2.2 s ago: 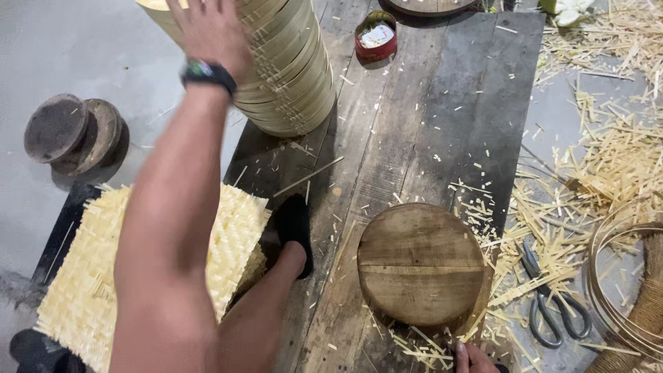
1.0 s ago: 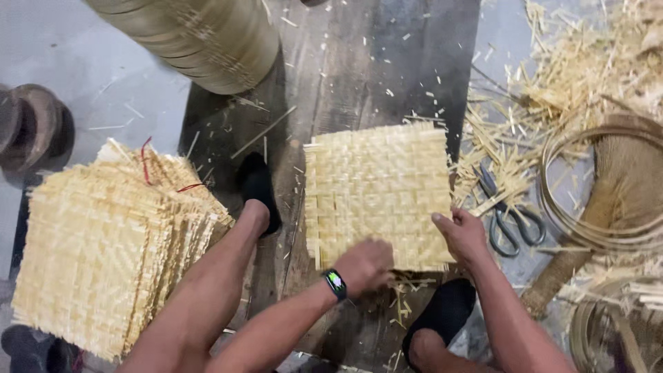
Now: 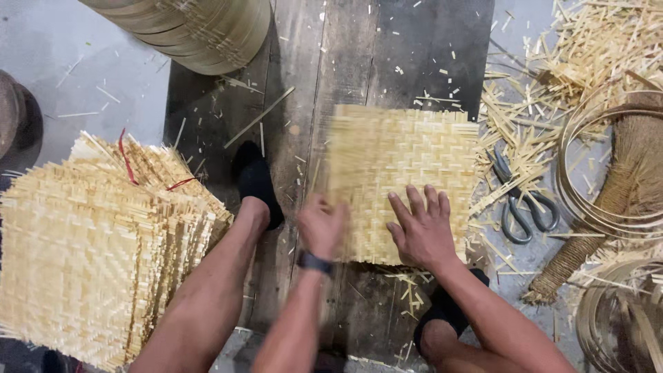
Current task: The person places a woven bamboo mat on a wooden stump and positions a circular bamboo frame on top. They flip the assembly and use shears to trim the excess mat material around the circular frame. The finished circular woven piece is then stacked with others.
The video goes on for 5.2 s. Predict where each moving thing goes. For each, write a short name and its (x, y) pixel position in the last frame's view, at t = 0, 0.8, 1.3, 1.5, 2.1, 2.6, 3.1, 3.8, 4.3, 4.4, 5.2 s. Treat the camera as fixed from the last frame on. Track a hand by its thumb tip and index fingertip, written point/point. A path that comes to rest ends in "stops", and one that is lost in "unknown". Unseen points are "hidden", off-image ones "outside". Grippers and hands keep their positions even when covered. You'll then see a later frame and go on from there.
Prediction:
square woven bamboo mat: (402, 184) (395, 182) (374, 181) (373, 180) (401, 182) stops
thin bamboo hoop: (625, 168) (625, 168) (654, 158) (659, 160) outside (662, 153) (625, 140) (439, 202) (414, 164) (407, 165) (397, 186)
left hand: (345, 208)/(337, 208) (334, 186)/(324, 180) (326, 186)/(316, 181) (326, 185)/(304, 173) (426, 151)/(404, 124) (399, 174)/(386, 154) (398, 166)/(383, 145) (336, 150)/(348, 161) (317, 160)/(324, 154) (318, 162)/(323, 152) (330, 179)/(324, 175)
right hand: (392, 226)/(394, 195) (403, 219)/(410, 190) (596, 200)/(604, 194) (611, 193)/(617, 193) outside outside (612, 199)/(600, 194) (537, 177)/(527, 147) (499, 175)/(506, 156) (482, 179)/(489, 164) (459, 193)/(467, 187)

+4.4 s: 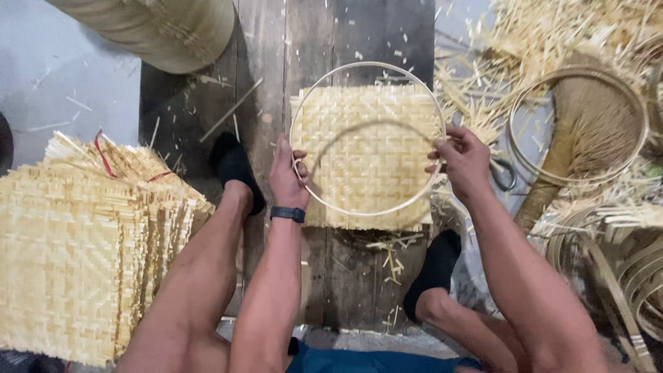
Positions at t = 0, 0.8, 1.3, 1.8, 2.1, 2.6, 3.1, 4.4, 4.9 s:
square woven bamboo mat: (365, 157) (365, 157) (365, 157) (365, 157) (369, 155) (368, 151) (359, 171) (363, 183) (368, 151)
thin bamboo hoop: (368, 139) (364, 164) (368, 166) (363, 169) (369, 169) (368, 162) (360, 174) (368, 181) (368, 153)
left hand: (286, 148)/(289, 139) (302, 167)/(296, 165) (306, 175)/(301, 176) (304, 179)/(301, 180) (337, 132)/(325, 112) (351, 104)/(348, 104) (348, 110)/(338, 123) (306, 140)/(311, 157) (290, 163)/(288, 166)
right hand: (437, 144)/(443, 131) (423, 164)/(429, 158) (426, 157)/(432, 151) (421, 159)/(428, 154) (348, 219)/(354, 179) (351, 180)/(354, 150) (376, 101)/(386, 102) (326, 117)/(345, 114) (505, 184)/(514, 178)

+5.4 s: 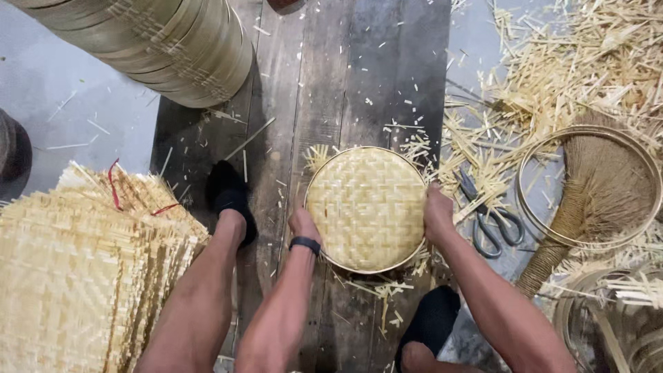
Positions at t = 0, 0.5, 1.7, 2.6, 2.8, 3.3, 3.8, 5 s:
square woven bamboo mat: (367, 209) (379, 203) (384, 224) (384, 227) (383, 225) (390, 215) stops
round wooden mold block: hidden (377, 204) (384, 226) (385, 226) (384, 225) (392, 214) stops
thin bamboo hoop: (367, 210) (377, 204) (382, 224) (384, 227) (383, 225) (391, 214) stops
dark metal shears: (486, 216) (486, 216) (486, 216) (486, 216) (492, 210) (483, 227) (492, 288) (464, 223)
left hand: (293, 193)/(310, 199) (325, 195)/(322, 192) (418, 199)/(423, 170) (416, 207)/(389, 175) (420, 216)/(373, 190) (424, 230)/(410, 192) (423, 232)/(409, 194) (393, 247)/(419, 213)
right hand: (436, 183)/(421, 193) (443, 196)/(438, 207) (437, 228)/(447, 229) (472, 226)/(495, 222) (481, 238)/(512, 225) (491, 252)/(503, 236) (484, 298)/(493, 296) (472, 230)/(481, 224)

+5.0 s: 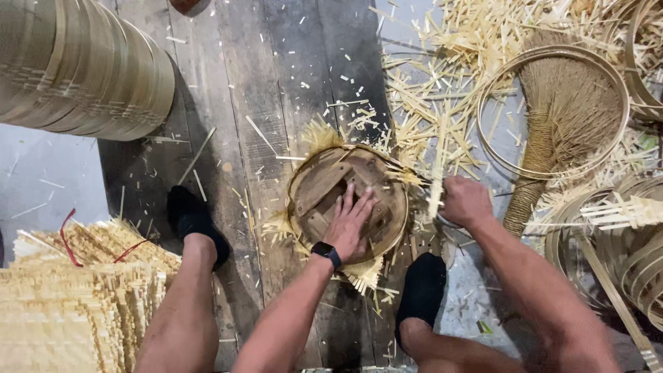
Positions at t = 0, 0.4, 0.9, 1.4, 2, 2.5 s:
dark metal shears: (430, 193) (422, 187) (424, 186) (422, 207) (416, 187) (423, 177)
left hand: (360, 239)/(376, 199) (373, 217)/(345, 192) (382, 227)/(359, 196) (378, 233)/(362, 198) (377, 235)/(363, 199) (362, 248)/(364, 207)
right hand: (438, 199)/(446, 189) (442, 190)/(446, 184) (434, 188)/(440, 178) (429, 210)/(443, 195) (432, 191)/(438, 182) (433, 180)/(440, 171)

